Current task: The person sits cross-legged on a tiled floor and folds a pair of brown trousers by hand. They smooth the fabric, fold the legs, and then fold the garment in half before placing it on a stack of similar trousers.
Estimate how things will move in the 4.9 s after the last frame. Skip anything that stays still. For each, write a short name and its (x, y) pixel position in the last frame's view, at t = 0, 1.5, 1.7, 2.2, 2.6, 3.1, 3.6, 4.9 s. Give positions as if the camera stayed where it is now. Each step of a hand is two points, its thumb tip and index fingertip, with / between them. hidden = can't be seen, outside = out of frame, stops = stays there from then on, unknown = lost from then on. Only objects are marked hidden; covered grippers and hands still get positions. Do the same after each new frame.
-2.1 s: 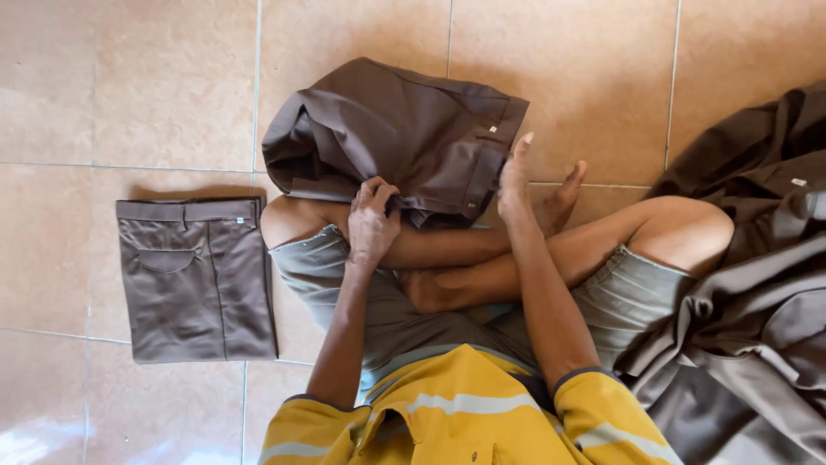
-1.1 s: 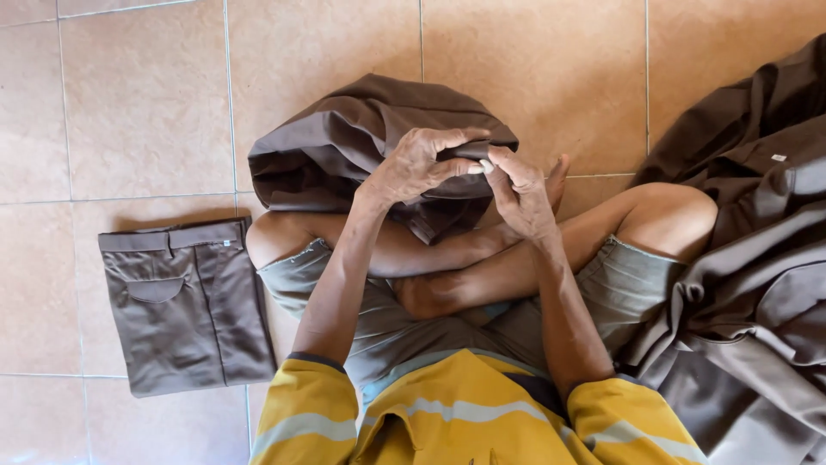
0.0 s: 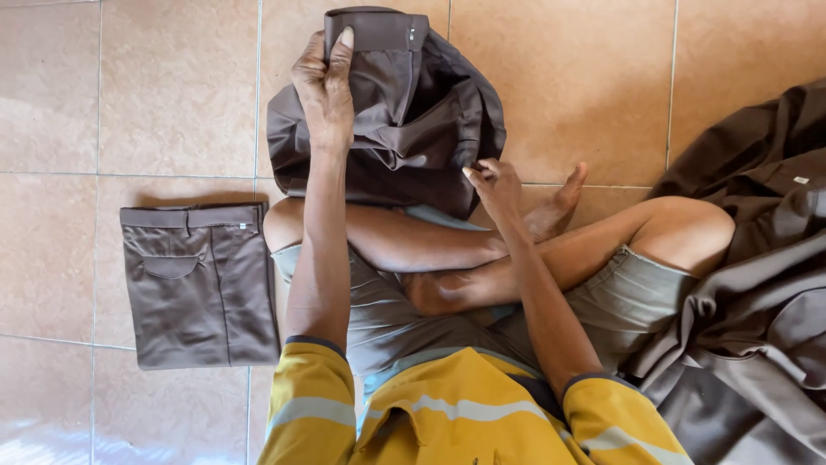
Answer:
brown trousers: (394, 123) (383, 129) (375, 117) (435, 85) (423, 88) (440, 110) (427, 108) (440, 99)
left hand: (349, 34)/(353, 57) (478, 120)/(461, 113) (458, 74)/(450, 65) (394, 11)/(391, 17) (223, 103)/(214, 100) (242, 146)/(235, 163) (240, 147)/(236, 167) (386, 122)/(364, 103)
right hand: (465, 169)/(475, 167) (500, 145)/(510, 126) (418, 194)/(423, 188) (432, 178)/(419, 167) (690, 111)/(713, 96) (517, 182)/(518, 166) (540, 140)/(525, 135) (536, 117)/(525, 114)

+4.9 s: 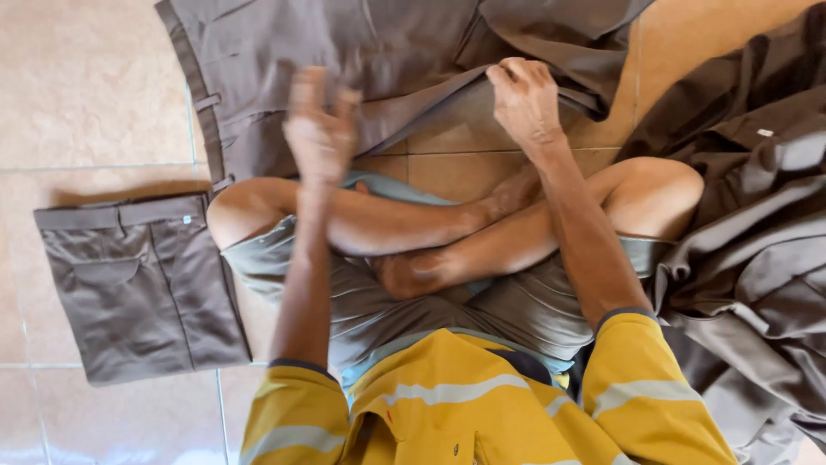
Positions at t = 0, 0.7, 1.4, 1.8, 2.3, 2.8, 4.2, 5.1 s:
brown trousers: (400, 65) (383, 35) (301, 70) (373, 54) (378, 74) (379, 70) (368, 61) (366, 66)
left hand: (341, 93)/(313, 72) outside (112, 3)/outside (226, 135)/(233, 115) (308, 150)/(303, 124) (335, 143)/(331, 117) (322, 112)/(300, 100) (320, 134)/(306, 106)
right hand: (506, 81)/(494, 77) (490, 84)/(490, 72) (492, 81)/(486, 70) (523, 113)/(507, 96) (545, 104)/(574, 81) (553, 69)/(565, 72) (568, 73)/(570, 84) (556, 61)/(566, 78)

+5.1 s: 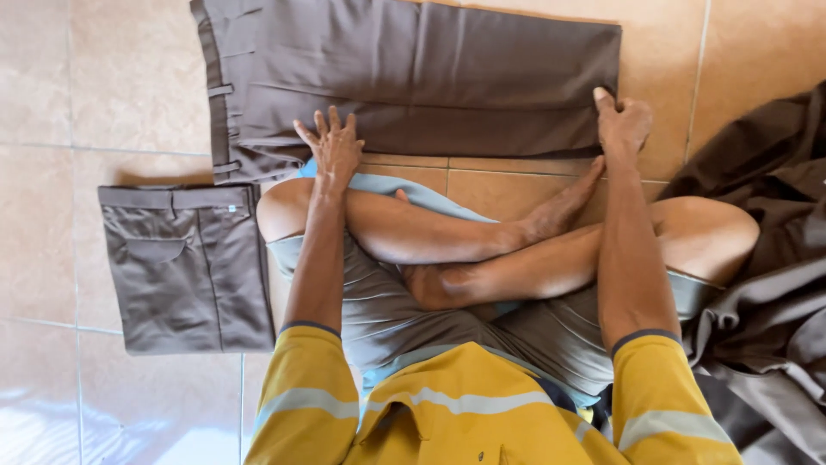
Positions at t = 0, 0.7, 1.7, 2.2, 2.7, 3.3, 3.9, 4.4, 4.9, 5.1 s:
brown trousers: (413, 84) (412, 88) (407, 82) (412, 84) (390, 82) (418, 85) (401, 87) (416, 85) (409, 85) (409, 86)
left hand: (361, 145)/(351, 117) (362, 152)/(350, 121) (374, 150)/(370, 134) (376, 150)/(375, 128) (376, 151)/(374, 129) (380, 149)/(380, 131) (379, 149)/(378, 132) (380, 148)/(380, 131) (451, 112)/(441, 114) (476, 120)/(465, 113)
right hand: (603, 93)/(612, 111) (602, 105)/(610, 116) (607, 110)/(628, 99) (607, 126)/(615, 105) (583, 101)/(606, 105) (572, 119)/(591, 103) (603, 104)/(635, 99) (527, 104)/(561, 99) (476, 133)/(480, 119) (497, 126)/(494, 114)

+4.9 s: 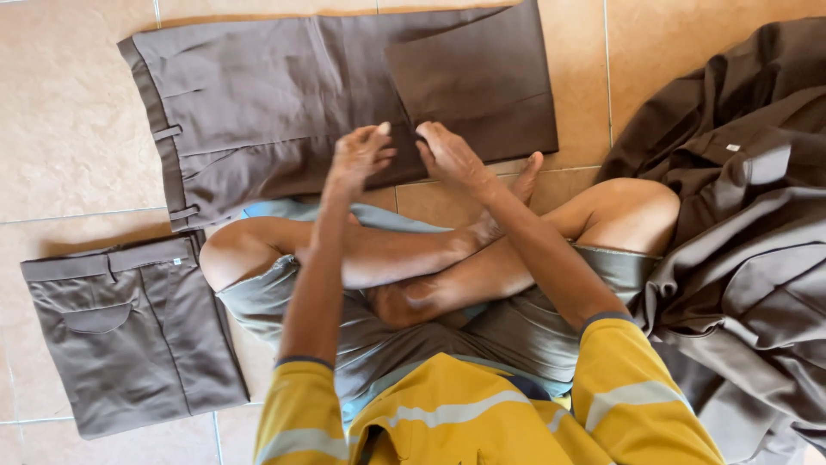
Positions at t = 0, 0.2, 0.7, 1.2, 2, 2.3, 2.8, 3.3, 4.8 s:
brown trousers: (342, 106) (342, 106) (345, 99) (367, 103) (371, 107) (325, 112) (363, 95) (383, 103) (396, 99)
left hand: (388, 126)/(380, 129) (415, 130)/(404, 125) (355, 138)/(344, 132) (380, 136)/(374, 131) (406, 164)/(419, 149) (416, 171)/(418, 163) (449, 188)/(442, 176) (476, 169)/(476, 169) (346, 140)/(321, 144)
right hand: (416, 143)/(418, 129) (435, 134)/(430, 123) (516, 95)/(533, 89) (554, 94)/(560, 92) outside (322, 67)/(310, 63) (498, 103)/(501, 102) (476, 115)/(499, 115) (475, 127)/(472, 99)

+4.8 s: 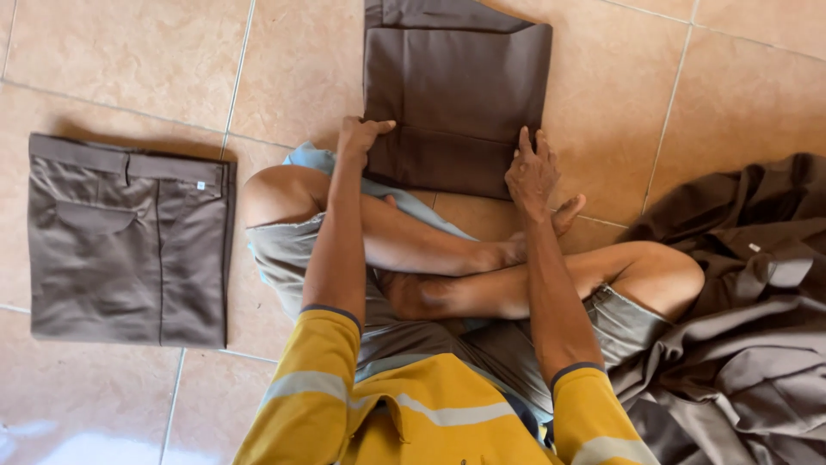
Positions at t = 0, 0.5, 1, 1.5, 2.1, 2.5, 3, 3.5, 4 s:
brown trousers: (454, 101) (410, 42) (452, 86) (460, 91) (463, 93) (491, 101) stops
left hand: (394, 123)/(365, 119) (411, 5)/outside (427, 189)/(433, 158) (429, 185)/(408, 162) (431, 177)/(431, 167) (412, 174)/(401, 161) (405, 104)/(402, 80) (399, 75)/(393, 44) (408, 158)/(398, 129)
right hand: (520, 151)/(525, 125) (558, 128)/(541, 131) (563, 128)/(549, 129) (486, 156)/(498, 165) (515, 164)/(521, 171) (511, 163)/(527, 137) (437, 213)/(418, 181) (445, 217)/(420, 190) (432, 207)/(422, 190)

